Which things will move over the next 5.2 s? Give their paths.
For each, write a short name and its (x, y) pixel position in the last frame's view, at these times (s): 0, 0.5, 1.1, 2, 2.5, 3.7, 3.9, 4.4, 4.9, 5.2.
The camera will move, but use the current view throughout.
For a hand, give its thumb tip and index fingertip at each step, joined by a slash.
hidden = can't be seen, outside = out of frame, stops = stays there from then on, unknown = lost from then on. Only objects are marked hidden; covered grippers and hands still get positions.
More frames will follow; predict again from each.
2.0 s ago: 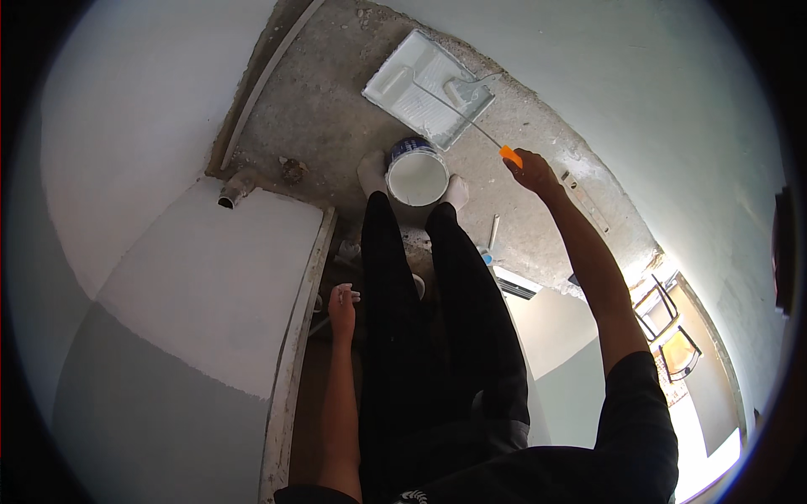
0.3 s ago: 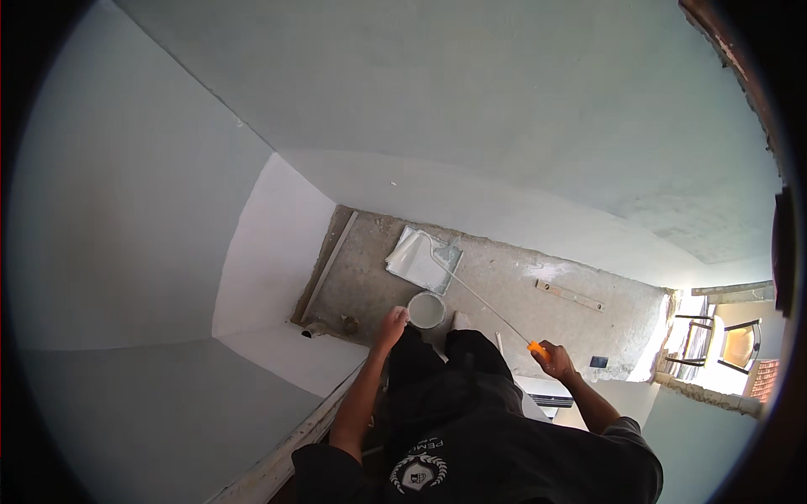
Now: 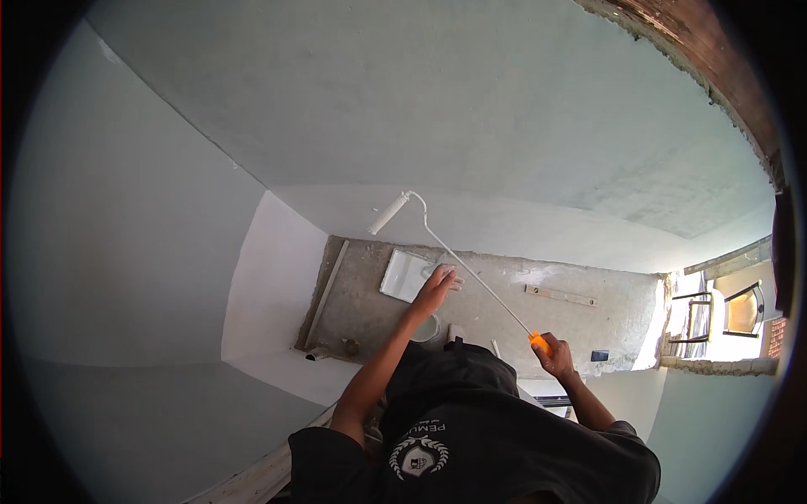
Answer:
long paint roller with orange handle: (456, 257) (483, 218) (366, 156) (491, 199) (493, 232) (456, 207) (445, 156) (444, 221) (480, 174) (476, 167)
left hand: (454, 274)/(457, 272) (502, 235)/(507, 243) (360, 137)/(372, 137) (503, 201)/(507, 211) (512, 243)/(510, 251) (466, 207)/(469, 219) (459, 156)/(463, 170) (447, 226)/(450, 235) (488, 174)/(487, 189) (489, 171)/(488, 184)
right hand: (533, 346)/(539, 342) (521, 335)/(527, 331) (448, 242)/(461, 237) (548, 300)/(559, 299) (520, 337)/(521, 341) (462, 291)/(465, 294) (459, 252)/(462, 254) (440, 298)/(442, 299) (463, 262)/(465, 263) (469, 256)/(471, 259)

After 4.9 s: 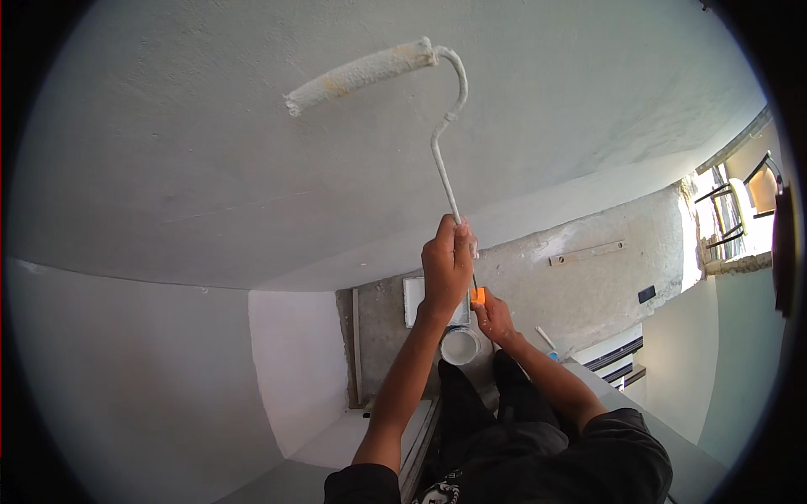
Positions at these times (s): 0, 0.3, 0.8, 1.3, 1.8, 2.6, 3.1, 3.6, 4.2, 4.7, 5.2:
long paint roller with orange handle: (453, 204) (446, 192) (469, 261) (441, 179) (468, 255) (477, 169) (483, 260) (413, 198) (452, 276) (433, 231) (462, 278)
left hand: (460, 223)/(466, 239) (461, 208)/(467, 220) (473, 270)/(475, 276) (458, 203)/(461, 215) (474, 265)/(474, 265) (485, 191)/(487, 201) (487, 270)/(488, 273) (426, 222)/(434, 233) (453, 285)/(456, 289) (435, 251)/(438, 256) (462, 286)/(463, 288)
right hand: (474, 302)/(477, 300) (479, 290)/(482, 289) (486, 326)/(489, 324) (464, 276)/(468, 274) (481, 322)/(483, 321) (489, 262)/(492, 263) (494, 330)/(497, 332) (450, 290)/(456, 286) (470, 348)/(474, 348) (455, 309)/(458, 306) (475, 346)/(479, 349)

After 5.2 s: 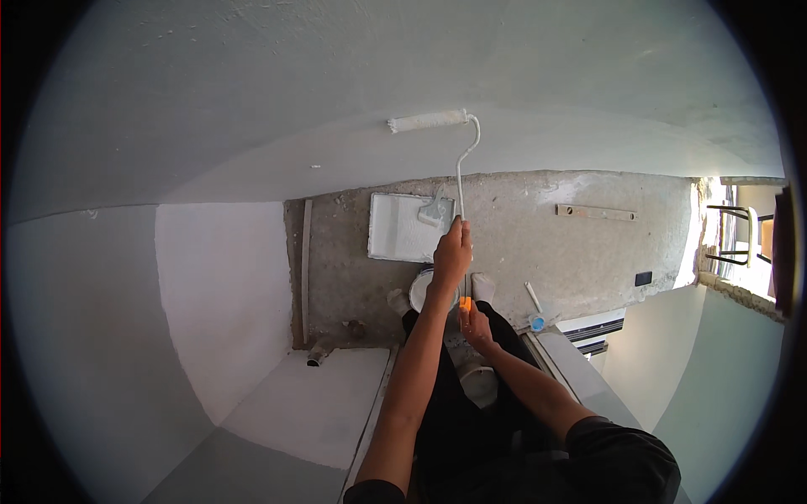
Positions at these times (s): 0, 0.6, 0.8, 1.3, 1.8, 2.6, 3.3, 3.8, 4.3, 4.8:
long paint roller with orange handle: (462, 209) (471, 206) (469, 218) (486, 174) (486, 225) (504, 220) (406, 100) (445, 213) (403, 82) (420, 196)
left hand: (465, 223)/(464, 225) (474, 221)/(473, 225) (474, 228)/(475, 234) (501, 193)/(501, 204) (497, 235)/(498, 247) (515, 225)/(516, 236) (436, 112)/(442, 155) (448, 228)/(451, 234) (385, 115)/(400, 147) (414, 217)/(417, 221)
right hand: (461, 306)/(465, 310) (465, 309)/(468, 312) (469, 316)/(471, 322) (485, 285)/(490, 284) (485, 319)/(487, 321) (505, 309)/(508, 307) (428, 270)/(434, 264) (453, 319)/(456, 320) (417, 262)/(420, 261) (426, 310)/(430, 314)

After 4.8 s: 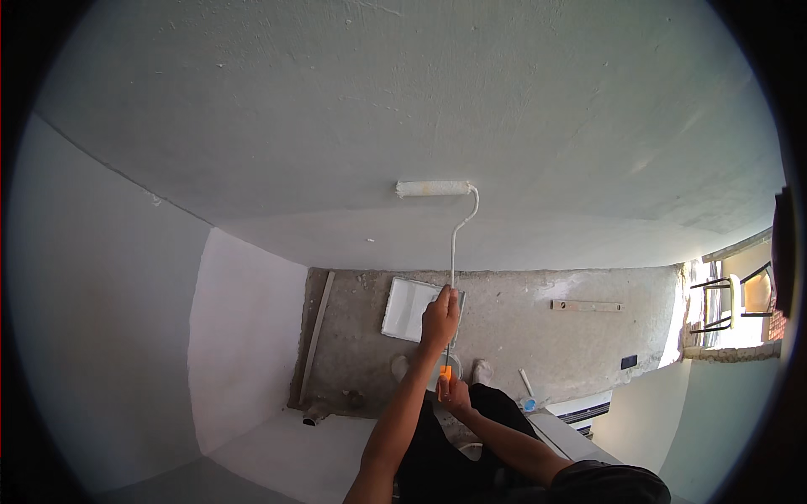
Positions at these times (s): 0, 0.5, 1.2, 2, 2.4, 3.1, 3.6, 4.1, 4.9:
long paint roller with orange handle: (453, 277) (475, 141) (448, 273) (442, 281) (449, 279) (458, 288) (454, 300) (422, 222) (402, 267)
left hand: (454, 290)/(452, 295) (474, 158)/(470, 181) (447, 284)/(446, 292) (436, 293)/(435, 293) (440, 293)/(440, 291) (447, 301)/(447, 304) (452, 310)/(451, 308) (420, 242)/(426, 270) (402, 274)/(408, 289)
right hand: (442, 374)/(443, 379) (431, 298)/(432, 301) (437, 364)/(440, 363) (427, 374)/(432, 373) (434, 376)/(440, 376) (434, 387)/(435, 387) (444, 387)/(448, 390) (437, 377)/(440, 379) (398, 379)/(411, 378)

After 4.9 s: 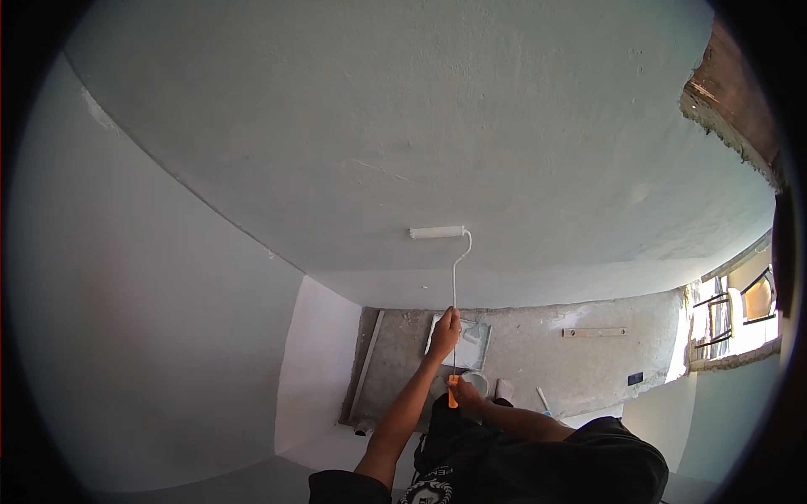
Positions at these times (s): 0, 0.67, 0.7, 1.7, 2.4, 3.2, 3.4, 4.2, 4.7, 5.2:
long paint roller with orange handle: (454, 305) (455, 284) (454, 293) (488, 346) (502, 265) (478, 268) (503, 267) (558, 247) (518, 268) (526, 268)
left hand: (457, 309)/(459, 318) (454, 286)/(454, 302) (454, 296)/(454, 311) (466, 282)/(469, 301) (480, 228)/(492, 246) (478, 246)/(485, 257) (506, 235)/(515, 255) (550, 229)/(556, 238) (509, 258)/(511, 260) (518, 248)/(526, 251)
right hand: (449, 381)/(456, 382) (441, 374)/(448, 376) (441, 381)/(448, 383) (499, 490)/(497, 456) (579, 331)/(552, 302) (508, 249)/(512, 274) (641, 306)/(605, 346) (772, 246)/(744, 306) (564, 254)/(566, 280) (616, 283)/(608, 319)

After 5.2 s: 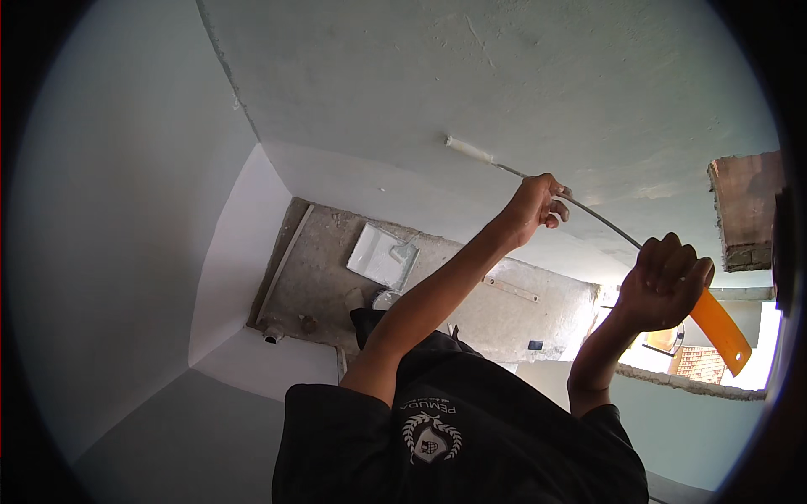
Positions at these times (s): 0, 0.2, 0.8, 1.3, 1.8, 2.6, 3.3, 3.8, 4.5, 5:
long paint roller with orange handle: (580, 207) (536, 204) (622, 182) (525, 184) (507, 178) (448, 188) (690, 115) (675, 92) (489, 144) (615, 26)
left hand: (552, 185)/(554, 190) (511, 187)/(511, 189) (588, 162)/(591, 172) (489, 166)/(493, 171) (478, 162)/(479, 167) (438, 169)/(442, 174) (688, 106)/(683, 120) (674, 77)/(669, 87) (466, 136)/(479, 142) (550, 33)/(561, 40)
right hand: (690, 252)/(669, 275) (611, 215)/(601, 238) (768, 251)/(746, 264) (589, 165)/(583, 191) (560, 151)/(556, 175) (471, 166)/(477, 184) unknown

